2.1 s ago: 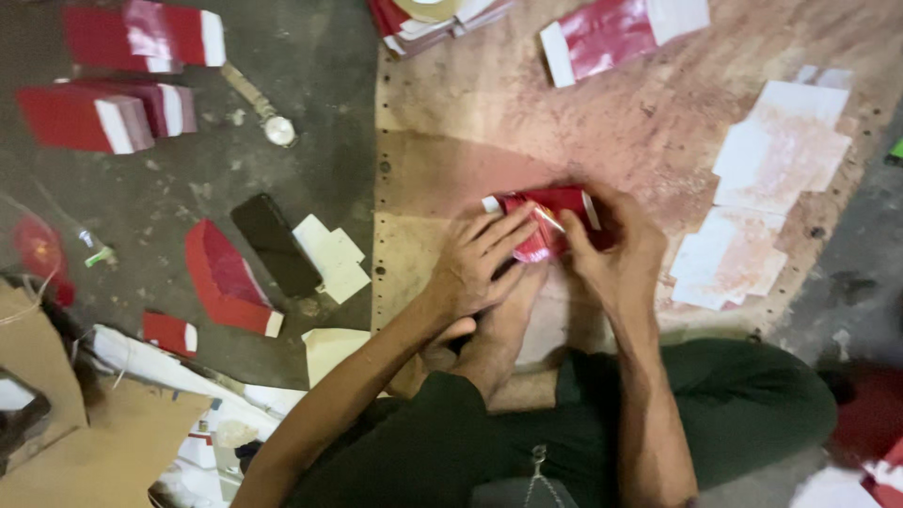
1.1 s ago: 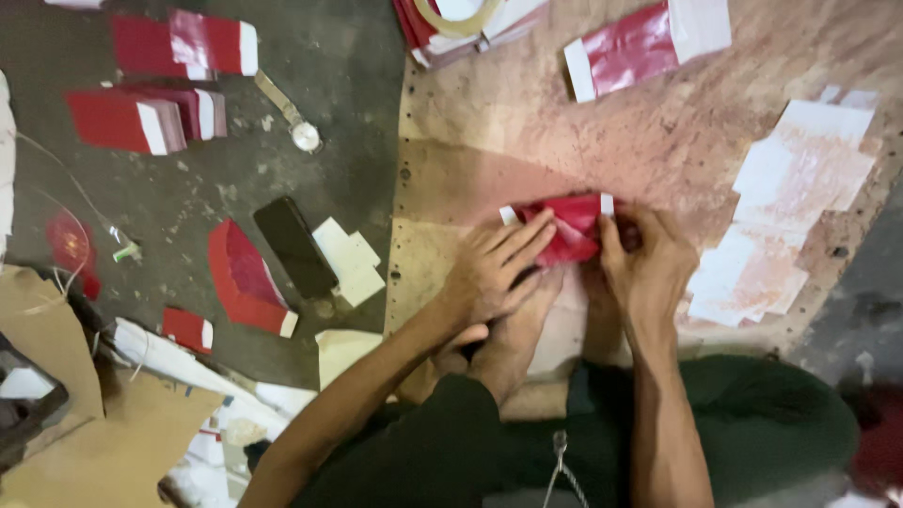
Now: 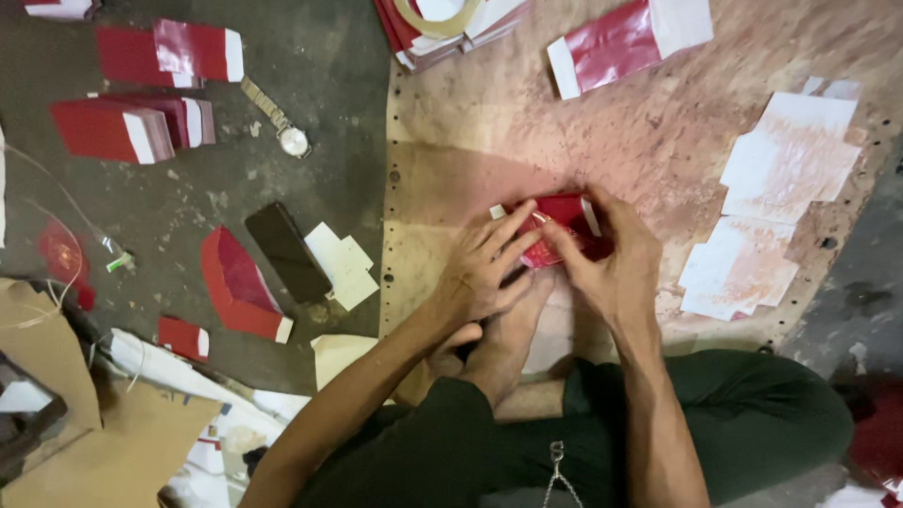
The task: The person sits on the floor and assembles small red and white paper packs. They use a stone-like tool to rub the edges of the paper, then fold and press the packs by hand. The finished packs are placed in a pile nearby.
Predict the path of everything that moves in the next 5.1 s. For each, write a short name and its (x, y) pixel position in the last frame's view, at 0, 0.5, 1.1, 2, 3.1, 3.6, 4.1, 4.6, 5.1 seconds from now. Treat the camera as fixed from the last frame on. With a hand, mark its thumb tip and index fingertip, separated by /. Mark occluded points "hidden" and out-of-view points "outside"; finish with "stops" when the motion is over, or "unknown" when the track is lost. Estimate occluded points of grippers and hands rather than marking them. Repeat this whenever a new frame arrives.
stack of folded red paper packs: (553, 226) (559, 212) (553, 226) (548, 215) (555, 216) (556, 222) (552, 221) (551, 217) (571, 215)
left hand: (533, 274)/(537, 231) (535, 267)/(534, 218) (536, 271)/(536, 220) (533, 270)/(532, 220) (531, 261)/(530, 224) (528, 259)/(532, 222) (525, 256)/(528, 228) (517, 250)/(524, 214) (535, 247)/(543, 210)
right hand: (568, 222)/(595, 196) (564, 225)/(587, 198) (567, 220)/(590, 194) (562, 217)/(584, 195) (557, 221)/(582, 196) (566, 216)/(585, 198) (553, 220)/(572, 199) (547, 222)/(575, 189) (556, 241)/(577, 207)

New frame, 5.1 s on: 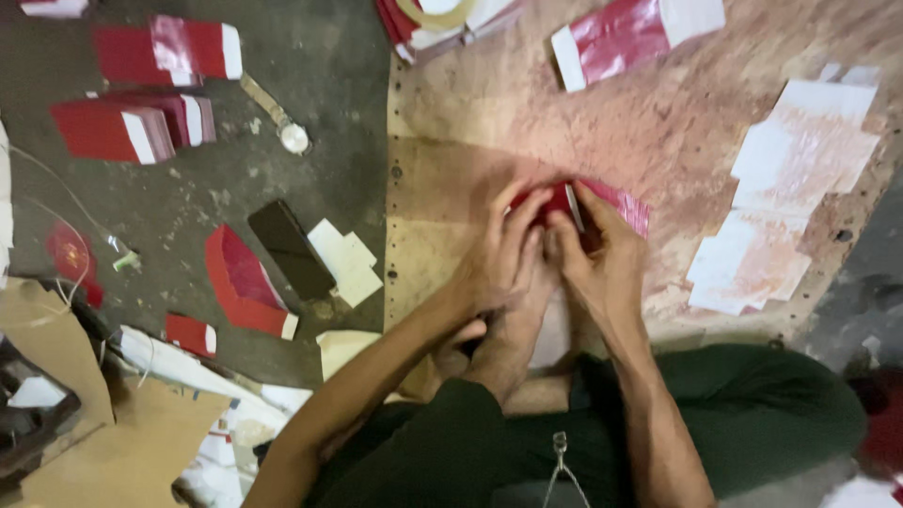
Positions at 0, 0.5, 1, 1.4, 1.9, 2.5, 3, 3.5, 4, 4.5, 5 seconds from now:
stack of folded red paper packs: (571, 207) (590, 210) (582, 200) (617, 213) (614, 230) (614, 230) (614, 230) (614, 230) (613, 225) (612, 220) (594, 204)
stack of glossy red packs with white flaps: (631, 34) (631, 34) (631, 34) (631, 34) (678, 14) (703, 97) (534, 266) (564, 265) (586, 229) (609, 214) (589, 224)
left hand: (534, 238)/(541, 199) (573, 293)/(577, 228) (553, 279)/(563, 227) (608, 285)/(626, 231) (615, 33)/outside (633, 137)/(640, 86) (529, 251)/(528, 220) (541, 258)/(548, 235) (554, 213)/(579, 183) (538, 238)/(565, 210) (526, 269)/(559, 232)
right hand: (556, 232)/(578, 196) (610, 228)/(640, 215) (590, 236)/(607, 203) (639, 224)/(662, 200) (692, 224)/(733, 199) (670, 231)/(692, 205) (557, 255)/(574, 251) (559, 262)/(575, 273) (578, 241)/(594, 247) (709, 220)/(711, 209) (615, 236)/(647, 204)

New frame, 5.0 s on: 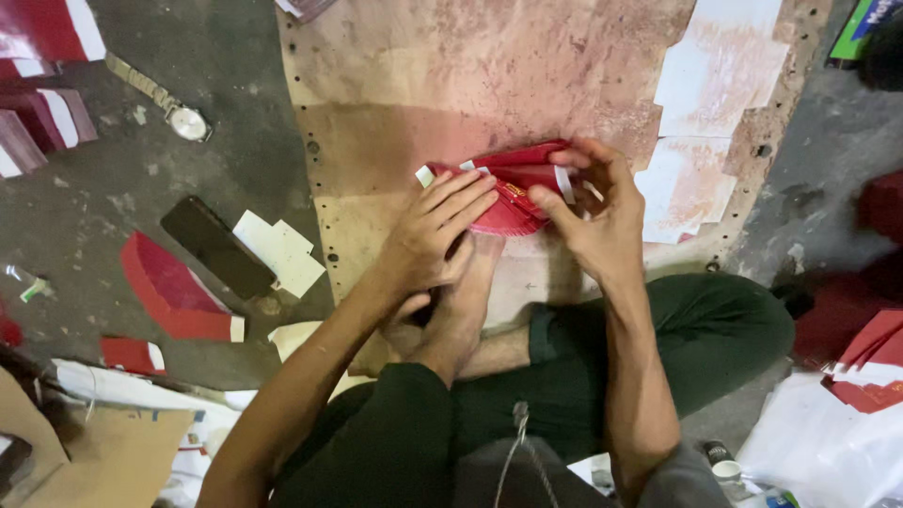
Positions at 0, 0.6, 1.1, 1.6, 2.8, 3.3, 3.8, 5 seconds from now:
stack of folded red paper packs: (519, 172) (527, 199) (522, 188) (523, 170) (503, 169) (503, 177) (511, 180) (502, 184)
stack of glossy red packs with white flaps: (508, 195) (513, 220) (505, 210) (507, 192) (487, 187) (486, 198) stops
left hand: (468, 247)/(494, 204) (487, 260)/(494, 209) (486, 262)/(493, 209) (482, 258)/(490, 208) (474, 247)/(488, 200) (478, 254)/(486, 205) (474, 245)/(477, 190) (471, 244)/(477, 191)
right hand: (547, 202)/(575, 165) (548, 198)/(561, 190) (534, 212)/(557, 192) (529, 203)/(558, 172) (521, 208)/(548, 174) (527, 197)/(541, 180) (512, 197)/(531, 188) (502, 210)/(534, 172)

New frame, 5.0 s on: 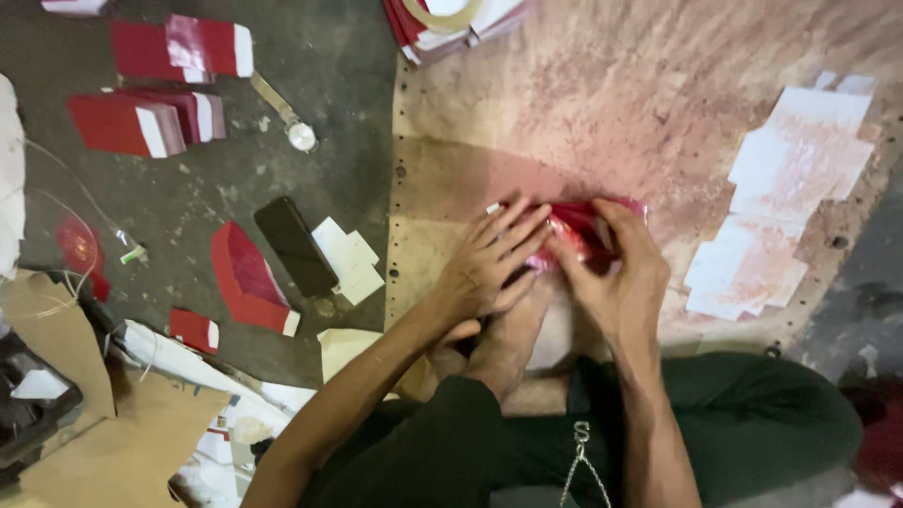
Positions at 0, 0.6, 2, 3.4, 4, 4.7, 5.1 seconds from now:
stack of glossy red packs with white flaps: (564, 234) (561, 230) (561, 226) (555, 229) (554, 232) (555, 215) (553, 231)
left hand: (536, 274)/(551, 225) (539, 276)/(551, 227) (530, 269)/(544, 224) (525, 266)/(536, 221) (527, 267)/(537, 219) (523, 262)/(532, 218) (521, 262)/(528, 216)
right hand: (575, 247)/(612, 215) (582, 237)/(601, 212) (571, 249)/(600, 219) (561, 231)/(591, 204) (563, 228)/(589, 199) (559, 228)/(578, 204) (580, 211)/(588, 198)

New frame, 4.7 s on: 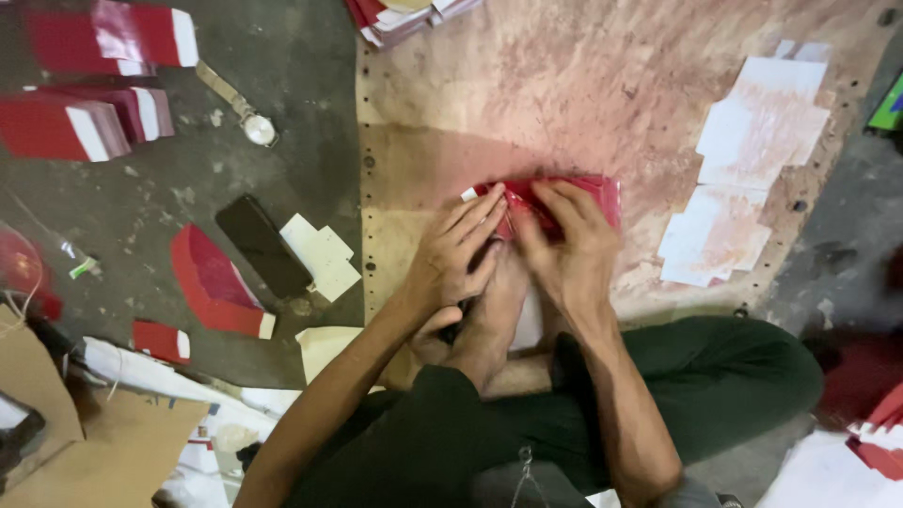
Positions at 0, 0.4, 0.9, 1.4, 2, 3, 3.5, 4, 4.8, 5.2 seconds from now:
stack of folded red paper packs: (557, 200) (548, 215) (547, 215) (540, 206) (541, 203) (559, 213) (554, 228) (529, 245) (576, 198) (565, 227)
left hand: (495, 256)/(500, 213) (493, 257)/(496, 210) (493, 258)/(495, 214) (488, 252)/(489, 210) (491, 256)/(490, 216) (543, 220)/(530, 170) (537, 224)/(555, 181) (544, 250)/(556, 233) (536, 246)/(579, 173) (551, 268)/(546, 185)
right hand: (527, 220)/(544, 195) (546, 202)/(553, 189) (546, 206)/(550, 192) (541, 199)/(545, 184) (521, 215)/(528, 194) (593, 214)/(603, 207) (555, 233)/(610, 211) (572, 235)/(560, 214) (498, 311)/(593, 272) (602, 211)/(608, 159)

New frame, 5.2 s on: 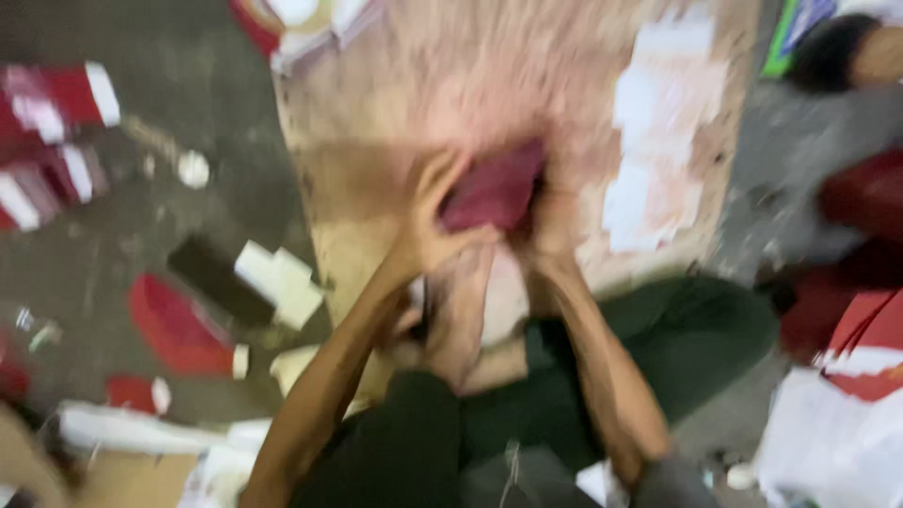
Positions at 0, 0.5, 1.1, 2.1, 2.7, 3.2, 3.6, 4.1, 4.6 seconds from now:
stack of folded red paper packs: (494, 190) (488, 176) (499, 172) (442, 225) (421, 217) (396, 203) (262, 253) (166, 359) (186, 315)
black smartphone: (222, 282) (222, 282) (222, 282) (222, 282) (222, 282) (222, 282) (222, 282) (265, 288) (292, 257)
left hand: (492, 233)/(468, 153) (474, 176)/(478, 159) (481, 198)/(476, 162) (444, 224)/(453, 210) (431, 213)/(445, 205) (410, 217)/(420, 209) (254, 305)/(254, 287) (171, 384)/(174, 384) (213, 337)/(213, 325)
right hand: (519, 165)/(520, 117) (457, 249)/(490, 156) (506, 198)/(532, 127) (464, 214)/(478, 184) (444, 207)/(461, 155) (438, 182)/(455, 127) (331, 212)/(336, 161) (286, 333)/(176, 293) (259, 351)/(225, 335)

